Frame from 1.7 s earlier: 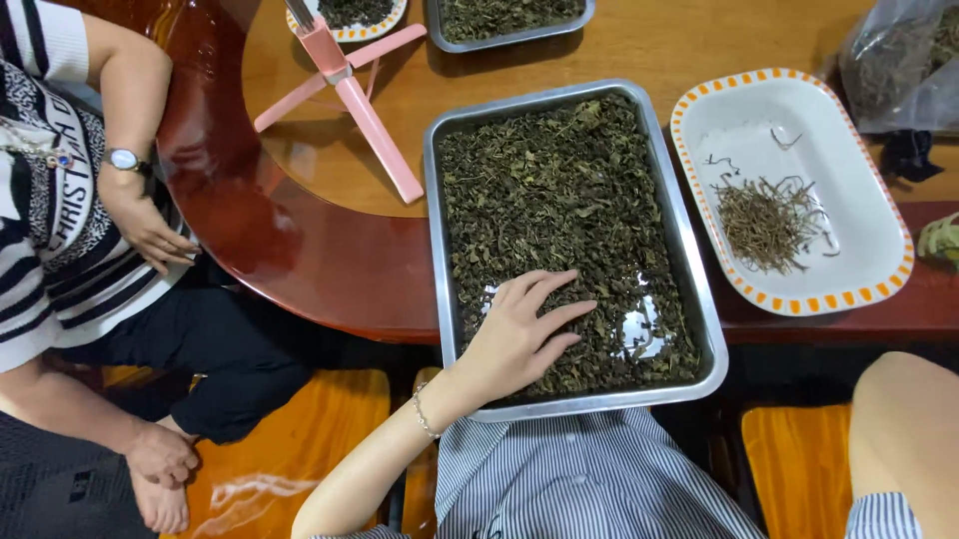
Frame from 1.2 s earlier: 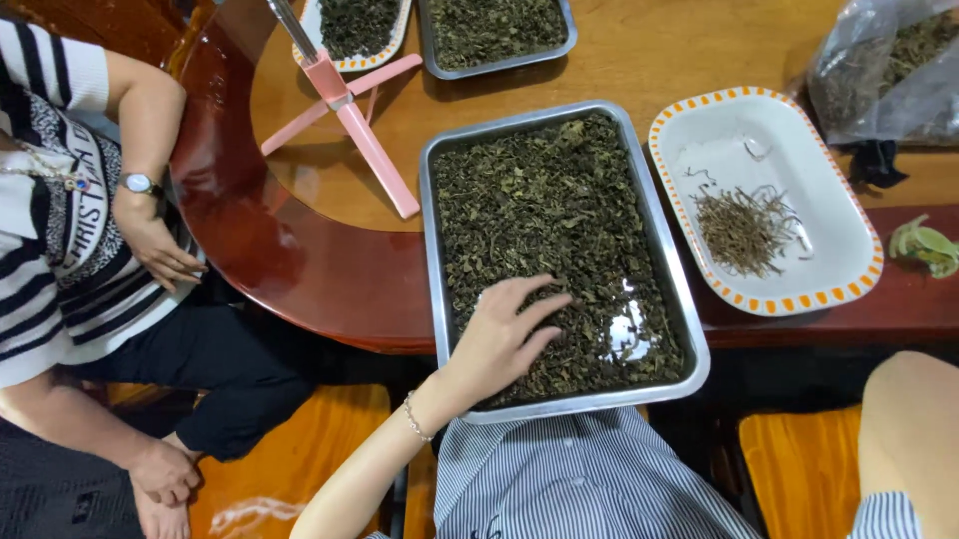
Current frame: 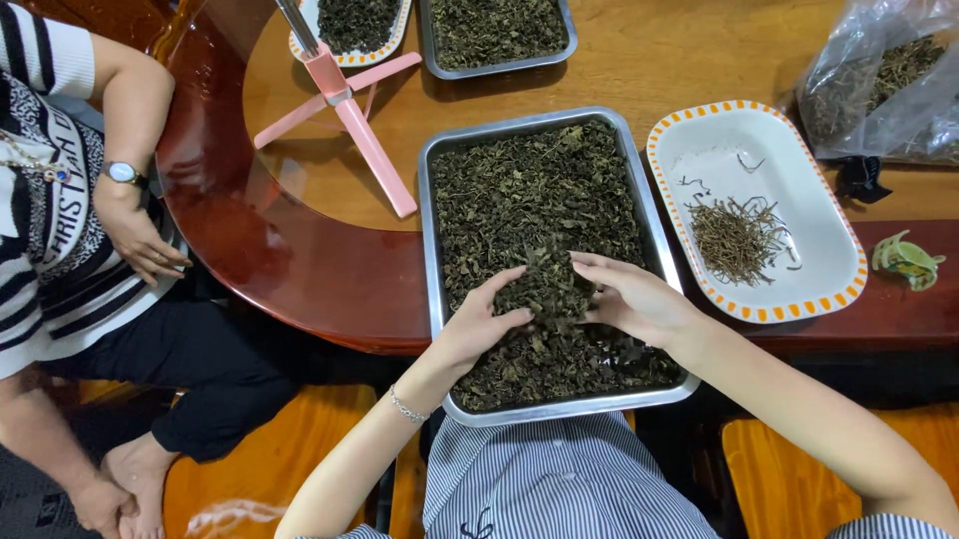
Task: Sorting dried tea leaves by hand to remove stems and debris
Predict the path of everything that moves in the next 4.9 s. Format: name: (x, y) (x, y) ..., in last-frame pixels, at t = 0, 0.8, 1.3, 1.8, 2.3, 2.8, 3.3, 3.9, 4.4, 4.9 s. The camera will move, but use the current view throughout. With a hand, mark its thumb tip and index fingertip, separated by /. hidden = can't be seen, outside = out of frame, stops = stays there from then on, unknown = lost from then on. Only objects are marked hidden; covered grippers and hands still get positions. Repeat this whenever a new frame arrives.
handful of dried tea leaves: (551, 292) (541, 308) (541, 307) (542, 306) (517, 315) (512, 312) (515, 311) (511, 313) stops
left hand: (540, 314)/(533, 265) (536, 313)/(539, 280) (525, 311)/(538, 277) (516, 314)/(533, 279) (514, 309)/(537, 279) (515, 308)/(536, 281) (510, 298)/(535, 276) (497, 280)/(533, 273) (485, 273)/(532, 277) (486, 274)/(531, 276)
right hand: (567, 264)/(554, 255) (566, 285)/(548, 273) (562, 279)/(547, 268) (569, 278)/(558, 268) (565, 297)/(551, 282) (535, 313)/(527, 311) (553, 296)/(545, 292) (539, 317)/(534, 311) (516, 309)/(509, 303) (530, 316)/(532, 312)

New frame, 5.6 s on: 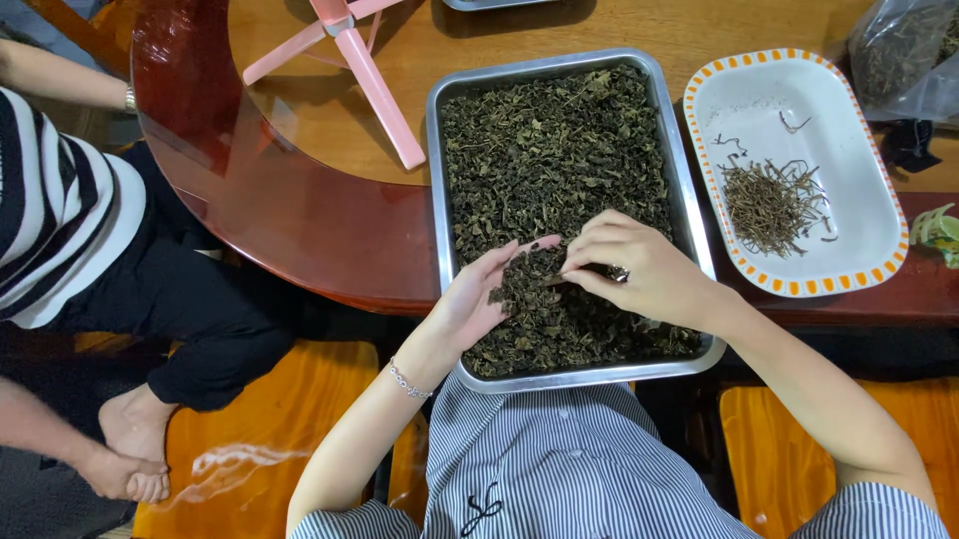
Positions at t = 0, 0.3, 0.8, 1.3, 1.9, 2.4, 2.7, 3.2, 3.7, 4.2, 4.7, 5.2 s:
left hand: (515, 242)/(556, 237) (520, 262)/(553, 235) (537, 279)/(560, 236) (535, 276)/(553, 243) (544, 278)/(559, 246) (549, 280)/(557, 265) (547, 276)/(555, 267) (553, 285)/(560, 280) (548, 280)/(554, 283) (549, 281)/(550, 284) (517, 249)/(527, 255) (533, 266)/(542, 259)
right hand: (570, 273)/(566, 273) (664, 231)/(661, 221) (708, 223)/(696, 213) (562, 269)/(557, 261) (566, 263)/(554, 255) (558, 271)/(552, 266) (556, 274)/(549, 268) (558, 281)/(554, 279) (563, 272)/(555, 274) (558, 290)/(554, 276) (568, 256)/(564, 252) (564, 272)/(568, 266)

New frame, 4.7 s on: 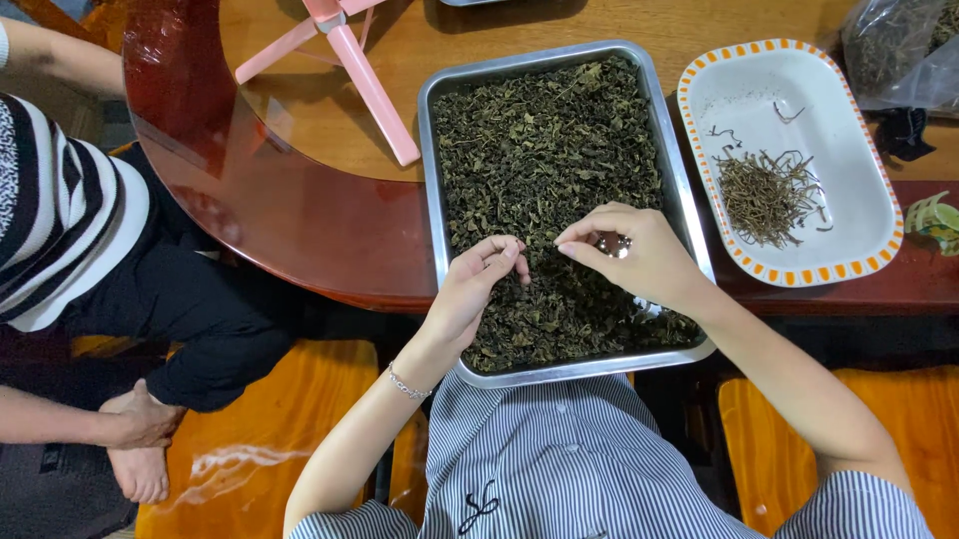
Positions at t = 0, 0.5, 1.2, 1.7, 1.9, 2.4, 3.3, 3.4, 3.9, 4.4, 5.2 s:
handful of dried tea leaves: hidden hidden (578, 274) (551, 253) (554, 248) (565, 251) (530, 246) (522, 247) hidden hidden hidden
left hand: (513, 244)/(523, 251) (529, 260)/(537, 253) (561, 342)/(535, 247) (558, 283)/(541, 208) (561, 277)/(537, 215) (552, 264)/(548, 226) (529, 253)/(533, 216) (533, 255)/(539, 217) (528, 260)/(533, 203) (516, 260)/(533, 204) (501, 241)/(501, 180)
right hand: (564, 250)/(560, 246) (560, 266)/(564, 261) (607, 317)/(608, 230) (569, 233)/(556, 227) (577, 223)/(558, 215) (586, 223)/(569, 216) (595, 252)/(579, 237) (593, 258)/(577, 245) (563, 299)/(554, 267) (581, 272)/(575, 251) (527, 288)/(528, 281)

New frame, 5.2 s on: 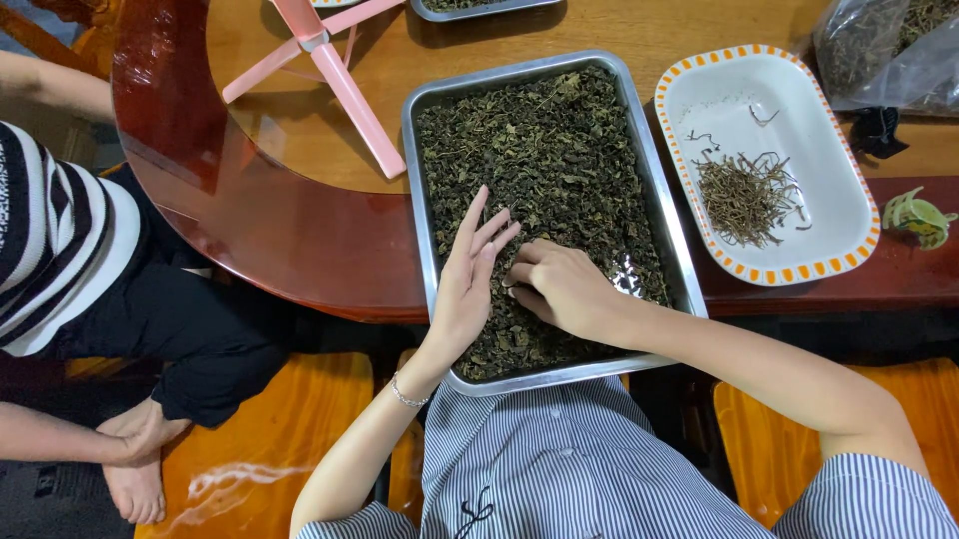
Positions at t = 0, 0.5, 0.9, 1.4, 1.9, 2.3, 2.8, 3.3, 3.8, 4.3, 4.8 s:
thin tea stem: hidden (530, 251) (527, 258) (584, 260) (716, 188) hidden hidden hidden hidden hidden hidden
thin tea stem: hidden hidden hidden hidden hidden hidden hidden hidden (629, 273) (542, 274) (553, 280)
left hand: (487, 247)/(485, 188) (520, 259)/(529, 232) (524, 263)/(532, 243) (543, 279)/(544, 259) (557, 301)/(554, 256) (565, 351)/(566, 265) (563, 350)/(566, 263) (563, 350)/(566, 264) (566, 344)/(566, 265) (548, 288)/(546, 285) (556, 293)/(550, 286)
right hand: (517, 293)/(517, 287) (535, 260)/(535, 255) (538, 263)/(533, 269) (598, 258)/(598, 249) (720, 201)/(715, 189) (665, 324)/(634, 273) (668, 301)/(672, 272) (661, 294)/(670, 279) (636, 279)/(638, 275) (550, 278)/(555, 269) (561, 272)/(567, 271)

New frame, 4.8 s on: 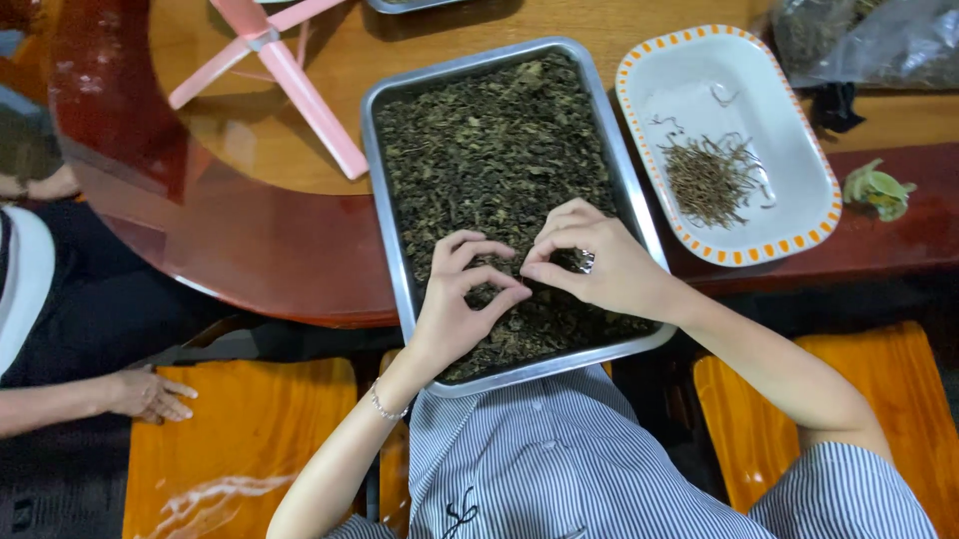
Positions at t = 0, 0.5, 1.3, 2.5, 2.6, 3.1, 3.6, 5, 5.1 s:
thin tea stem: (523, 277) (731, 171) hidden hidden hidden hidden hidden hidden hidden
thin tea stem: hidden hidden hidden hidden (593, 283) (529, 288) (551, 278) hidden hidden
thin tea stem: hidden hidden hidden hidden hidden hidden hidden (544, 125) (555, 142)
left hand: (527, 290)/(520, 282) (540, 319)/(543, 281) (535, 316)/(541, 282) (535, 311)/(539, 282) (537, 307)/(541, 281) (526, 285)/(525, 285) (532, 287)/(528, 287) (535, 300)/(533, 273) (532, 298)/(532, 273)
right hand: (530, 269)/(535, 267) (722, 189)/(733, 161) (640, 305)/(648, 294) (631, 302)/(634, 295) (603, 288)/(602, 284) (536, 290)/(542, 287) (563, 269)/(563, 270) (549, 121)/(545, 127) (561, 141)/(556, 141)

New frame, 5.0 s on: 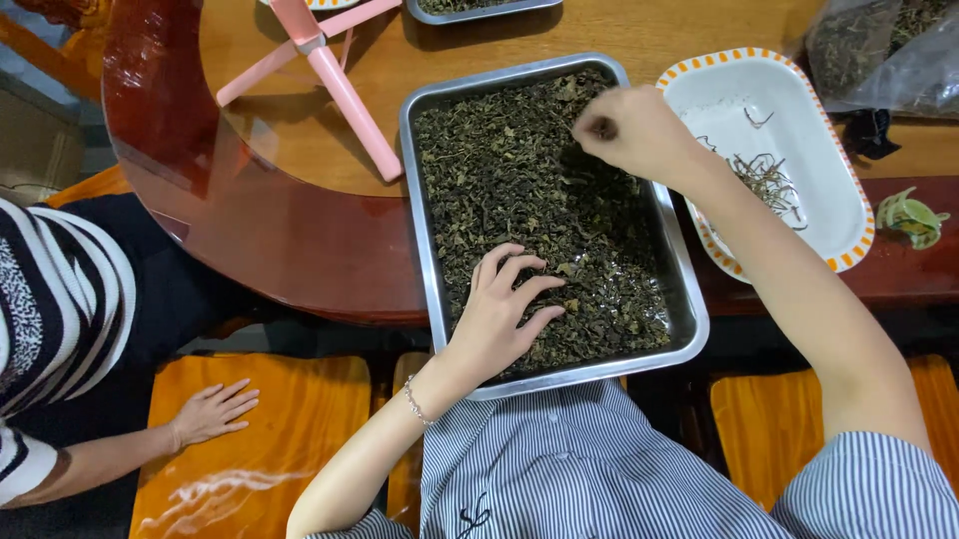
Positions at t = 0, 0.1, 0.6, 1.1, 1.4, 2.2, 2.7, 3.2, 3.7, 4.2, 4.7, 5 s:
handful of dried tea leaves: hidden hidden hidden hidden hidden (538, 255) (530, 258) (543, 246) (545, 240) (522, 254) (510, 260) (508, 256)
thin tea stem: (575, 136) (586, 154) (741, 197) hidden hidden hidden hidden hidden hidden hidden hidden hidden
left hand: (559, 308)/(559, 281) (556, 306)/(557, 281) (561, 310)/(558, 280) (556, 303)/(556, 280) (528, 278)/(527, 244) (538, 293)/(506, 232) (524, 290)/(499, 223) (523, 275)/(518, 225) (535, 280)/(520, 230) (529, 280)/(518, 234) (516, 265)/(521, 235) (503, 244)/(521, 233)
right hand: (580, 133)/(576, 139) (592, 153)/(587, 153) (746, 197)/(740, 190) (524, 206)/(520, 161) (549, 276)/(536, 250) (546, 233)/(547, 206) (530, 212)/(512, 211) (538, 220)/(518, 209) (542, 232)/(527, 213) (543, 251)/(525, 232) (529, 295)/(517, 256) (544, 254)/(530, 238)

